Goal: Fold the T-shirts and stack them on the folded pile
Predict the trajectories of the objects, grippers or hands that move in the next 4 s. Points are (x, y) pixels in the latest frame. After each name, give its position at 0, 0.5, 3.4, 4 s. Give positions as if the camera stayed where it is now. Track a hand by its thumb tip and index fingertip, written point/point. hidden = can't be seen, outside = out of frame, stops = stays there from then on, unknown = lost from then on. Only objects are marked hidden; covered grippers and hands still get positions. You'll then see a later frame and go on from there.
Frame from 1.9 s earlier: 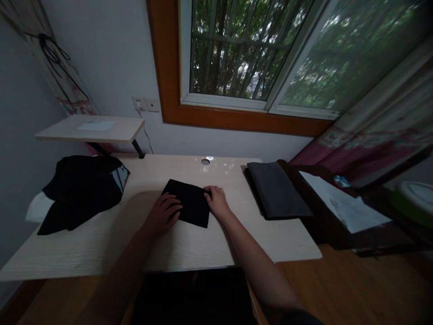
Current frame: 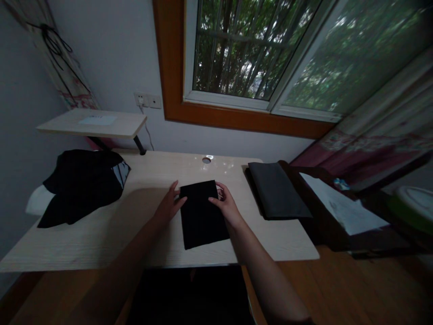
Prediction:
folded black T-shirt: (202, 214) (202, 214) hidden (279, 182)
left hand: (186, 198)/(178, 181) (191, 194)/(184, 179) (190, 192)/(192, 187) (190, 192)/(192, 187)
right hand: (210, 199)/(215, 184) (212, 197)/(210, 193) unknown

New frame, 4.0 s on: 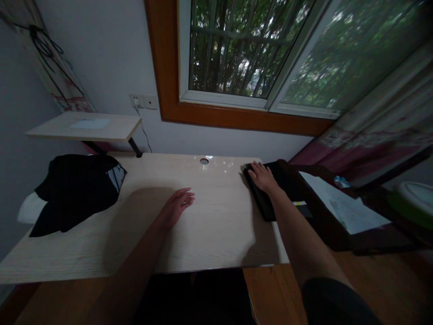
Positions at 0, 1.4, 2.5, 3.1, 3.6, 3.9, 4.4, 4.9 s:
black T-shirt with grey print: (78, 190) (78, 190) (78, 190) (78, 190) (78, 190) (82, 186) (94, 190) (189, 203)
left hand: (186, 196)/(189, 190) (189, 200)/(190, 192) (188, 200)/(190, 192) (184, 199)/(187, 199) (158, 186)/(155, 180) (103, 178)/(85, 167) (129, 195)/(124, 189) (197, 235)/(205, 228)
right hand: (250, 172)/(251, 165) (272, 205)/(275, 204) (291, 206)/(291, 201) (238, 204)/(233, 200) (231, 204)/(225, 202) (229, 205)/(223, 203) (228, 205)/(222, 204) (223, 211)/(220, 196)

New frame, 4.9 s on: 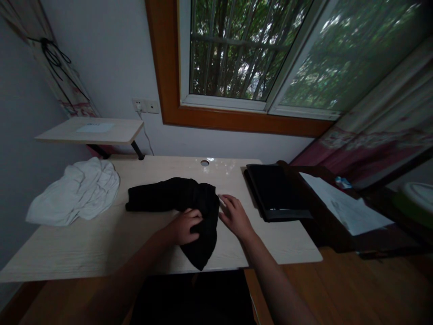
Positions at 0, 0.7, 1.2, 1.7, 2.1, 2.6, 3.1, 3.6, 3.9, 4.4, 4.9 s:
black T-shirt with grey print: (189, 203) (196, 201) (197, 202) (196, 208) (193, 208) (196, 203) (192, 202) (196, 198) (195, 202) (190, 213) (188, 204)
left hand: (198, 235)/(205, 228) (162, 206)/(175, 191) (165, 211)/(169, 192) (158, 215)/(164, 204) (154, 207)/(159, 202) (147, 201)/(149, 200) (151, 197)/(157, 194) (174, 215)/(171, 203) (182, 213)/(177, 199) (166, 198)/(164, 192) (141, 184)/(144, 173)
right hand: (222, 212)/(220, 196) (237, 207)/(233, 202) (235, 206)/(231, 205) (239, 203)/(233, 203) (240, 205)/(235, 198) (248, 204)/(245, 194) (210, 207)/(207, 194) (217, 194)/(214, 193) (213, 200)/(209, 198) (215, 200)/(210, 201) (237, 186)/(233, 183)

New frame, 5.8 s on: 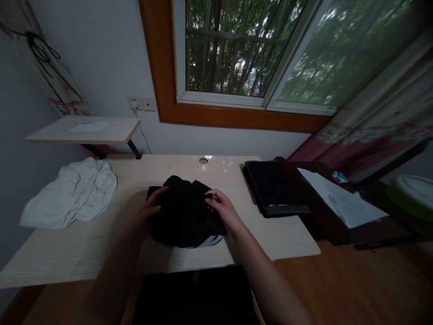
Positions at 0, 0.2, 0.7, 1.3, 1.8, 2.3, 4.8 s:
black T-shirt with grey print: (184, 212) (194, 210) (206, 211) (201, 212) (196, 211) (189, 204) (196, 188)
left hand: (161, 207)/(166, 189) (159, 210)/(157, 189) (168, 241)/(177, 214) (160, 221)/(168, 208) (153, 201)/(156, 197) (174, 211)/(171, 194) (108, 193)/(110, 189)
right hand: (207, 200)/(206, 195) (240, 192)/(242, 190) (274, 193)/(276, 194) (236, 197)/(240, 187) (233, 194)/(234, 200) (178, 251)/(176, 255) unknown

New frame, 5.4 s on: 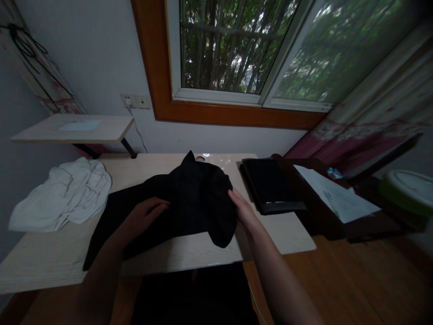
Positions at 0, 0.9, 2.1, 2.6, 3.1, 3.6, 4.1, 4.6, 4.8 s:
black T-shirt with grey print: (183, 204) (172, 213) (207, 199) (211, 197) (213, 187) (191, 192) (185, 220) (185, 220) (181, 217)
left hand: (165, 207)/(169, 206) (159, 216)/(164, 205) (178, 224)/(181, 223) (204, 238)/(204, 221) (142, 191)/(146, 188) (88, 170)/(97, 157) (154, 201)/(157, 202) (168, 204)/(169, 204) (145, 195)/(147, 194)
right hand: (228, 191)/(222, 186) (209, 201)/(205, 192) (269, 147)/(272, 144) (281, 152)/(279, 150) (291, 161)/(293, 157) (285, 159)/(284, 154) (258, 186)/(253, 188) (246, 208)/(248, 205) (247, 206)/(250, 206)

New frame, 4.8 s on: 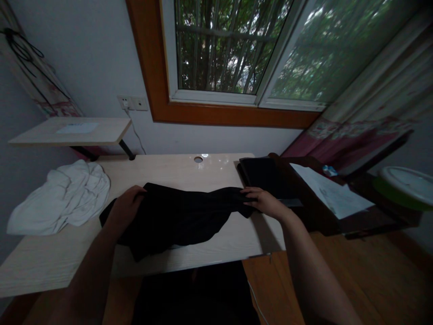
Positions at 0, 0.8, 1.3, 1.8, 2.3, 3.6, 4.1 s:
black T-shirt with grey print: (180, 217) (182, 213) (180, 215) (175, 210) (187, 225) (182, 216) (181, 216)
right hand: (244, 203)/(248, 203) (249, 182)/(246, 179) (232, 186)/(232, 185) (210, 202)/(201, 207) (228, 207)/(231, 211) (235, 188)/(235, 182) (227, 199)/(219, 189)

